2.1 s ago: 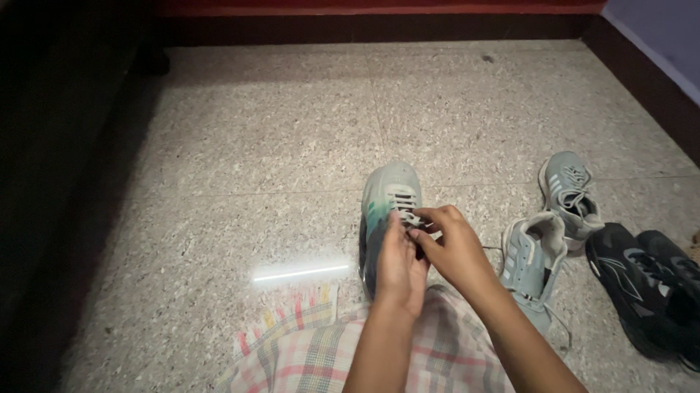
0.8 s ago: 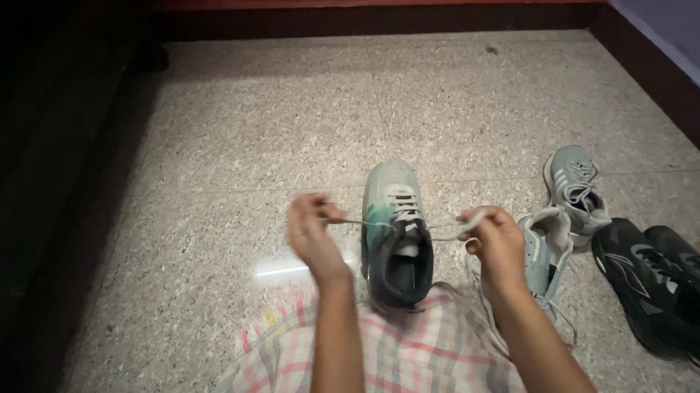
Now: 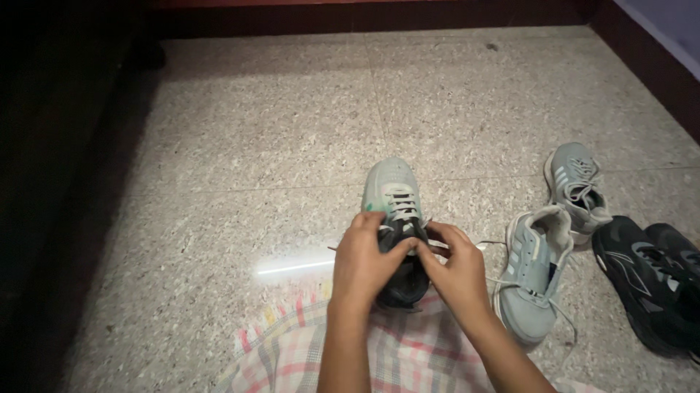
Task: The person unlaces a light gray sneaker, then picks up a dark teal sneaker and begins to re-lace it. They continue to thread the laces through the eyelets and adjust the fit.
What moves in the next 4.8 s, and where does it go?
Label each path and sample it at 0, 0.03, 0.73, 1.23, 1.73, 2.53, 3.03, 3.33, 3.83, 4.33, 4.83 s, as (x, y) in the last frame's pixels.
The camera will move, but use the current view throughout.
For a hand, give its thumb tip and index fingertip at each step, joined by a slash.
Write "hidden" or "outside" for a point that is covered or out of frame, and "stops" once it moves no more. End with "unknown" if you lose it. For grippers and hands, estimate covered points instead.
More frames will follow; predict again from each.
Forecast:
left hand: (408, 237)/(381, 211) (407, 237)/(382, 212) (399, 242)/(384, 225) (399, 240)/(383, 225) (397, 241)/(381, 226) (402, 238)/(382, 216) (443, 236)/(443, 231) (441, 234)/(440, 230) (440, 235)/(441, 231) (442, 238)/(442, 234) (450, 239)/(450, 234)
right hand: (418, 241)/(428, 225) (419, 240)/(429, 224) (426, 252)/(433, 232) (430, 249)/(433, 224) (430, 234)/(428, 218) (460, 237)/(449, 237) (467, 234)/(453, 237) (472, 250)/(478, 235) (477, 254)/(469, 242) (476, 242)/(473, 251) (469, 242)/(467, 254)

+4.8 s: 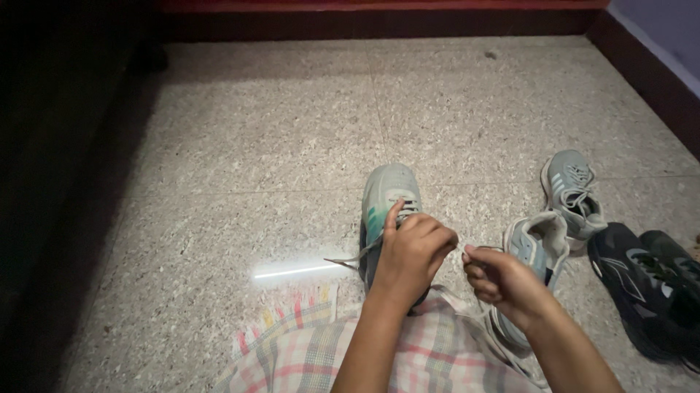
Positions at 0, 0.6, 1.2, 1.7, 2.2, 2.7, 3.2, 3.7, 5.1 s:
gray and teal sneaker with black collar: (394, 236) (396, 237) (401, 238) (402, 238) (401, 239) (402, 240) (398, 242) (397, 243) (426, 262)
left hand: (452, 246)/(452, 242) (443, 240)/(439, 235) (438, 237)/(436, 235) (438, 237)/(431, 236) (440, 237)/(434, 237) (433, 238)/(432, 238) (432, 243)/(428, 241) (392, 238)/(383, 231) (428, 290)/(417, 259)
right hand: (470, 249)/(468, 261) (465, 252)/(463, 244) (444, 245)/(446, 238) (479, 280)/(478, 275) (544, 327)/(538, 318) (519, 291)/(525, 266) (441, 255)/(436, 241) (445, 245)/(444, 242) (431, 302)/(453, 269)

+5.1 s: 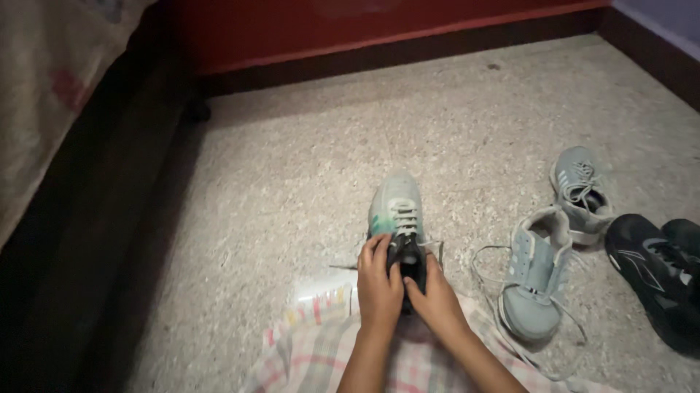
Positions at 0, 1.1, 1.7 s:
gray and teal sneaker with black collar: (399, 240) (386, 223) (318, 217)
left hand: (395, 262)/(386, 236) (360, 233)/(357, 226) (296, 239)/(294, 235)
right hand: (408, 276)/(429, 248) (512, 345)/(510, 320) outside/(659, 388)

